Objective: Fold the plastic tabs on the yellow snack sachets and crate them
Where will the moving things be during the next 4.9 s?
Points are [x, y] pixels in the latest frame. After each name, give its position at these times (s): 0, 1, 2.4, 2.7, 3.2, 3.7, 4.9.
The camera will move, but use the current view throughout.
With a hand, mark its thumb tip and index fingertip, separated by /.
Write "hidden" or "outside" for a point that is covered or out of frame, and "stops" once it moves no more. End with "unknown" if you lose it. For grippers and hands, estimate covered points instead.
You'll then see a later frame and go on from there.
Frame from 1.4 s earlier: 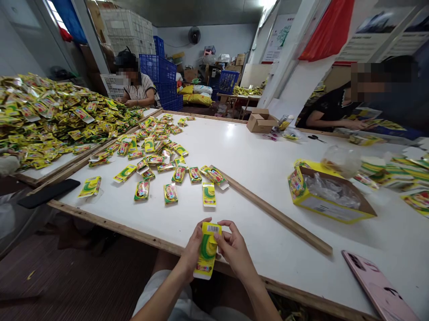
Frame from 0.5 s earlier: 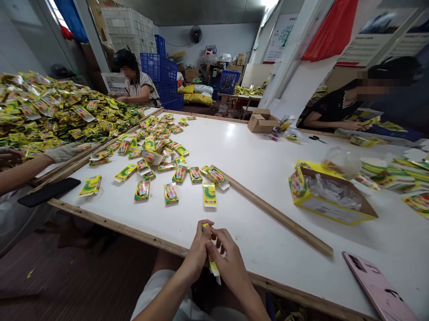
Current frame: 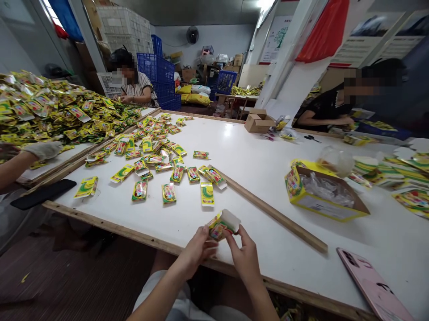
small yellow-green packet box: [220, 227] [213, 243] hidden hidden hidden hidden hidden
small yellow-green packet box: [207, 195] [207, 195] [213, 209] [216, 237] [213, 241] [215, 242] hidden
small yellow-green packet box: [168, 193] [168, 193] [168, 193] [168, 193] [168, 193] [168, 193] [179, 203]
left hand: [206, 222]/[212, 227] [215, 226]/[217, 225] [209, 203]/[214, 205] [219, 224]/[224, 220] [213, 228]/[218, 230] [217, 226]/[218, 224] [180, 212]/[178, 203]
right hand: [224, 230]/[224, 228] [219, 228]/[217, 225] [260, 256]/[260, 244] [225, 235]/[229, 229] [221, 228]/[219, 228] [221, 229]/[220, 227] [246, 259]/[246, 255]

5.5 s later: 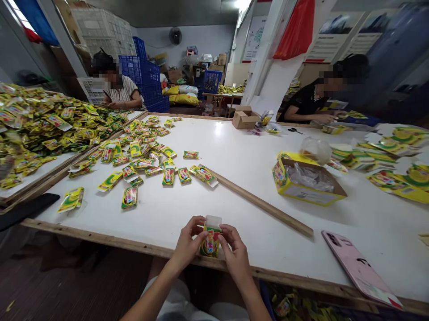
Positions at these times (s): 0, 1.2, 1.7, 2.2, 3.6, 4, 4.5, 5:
small yellow-green packet box: [210, 240] [210, 240] [228, 248] hidden hidden hidden hidden hidden
small yellow-green packet box: [168, 177] [168, 177] [168, 177] [172, 179] [205, 240] [205, 238] [215, 243] hidden
small yellow-green packet box: [129, 198] [129, 198] [129, 198] [129, 198] [129, 198] [129, 198] [129, 198] [157, 207]
left hand: [208, 230]/[206, 219] [209, 224]/[210, 223] [199, 214]/[199, 207] [175, 180]/[166, 173] [206, 223]/[205, 222] [206, 218]/[206, 221] [197, 221]/[198, 214] [160, 211]/[152, 198]
right hand: [220, 234]/[220, 228] [215, 224]/[214, 225] [238, 237]/[235, 237] unknown

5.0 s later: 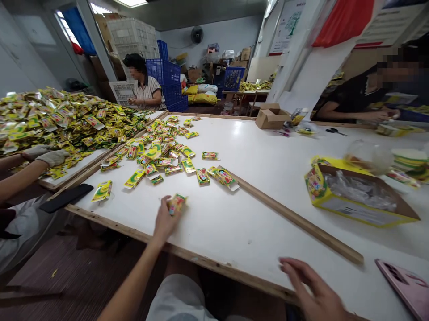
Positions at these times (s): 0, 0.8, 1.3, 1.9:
small yellow-green packet box: [176, 206] [228, 249] stops
left hand: [178, 210]/[171, 196] [225, 243]/[225, 229] [223, 233]/[225, 230] [223, 233]/[225, 231]

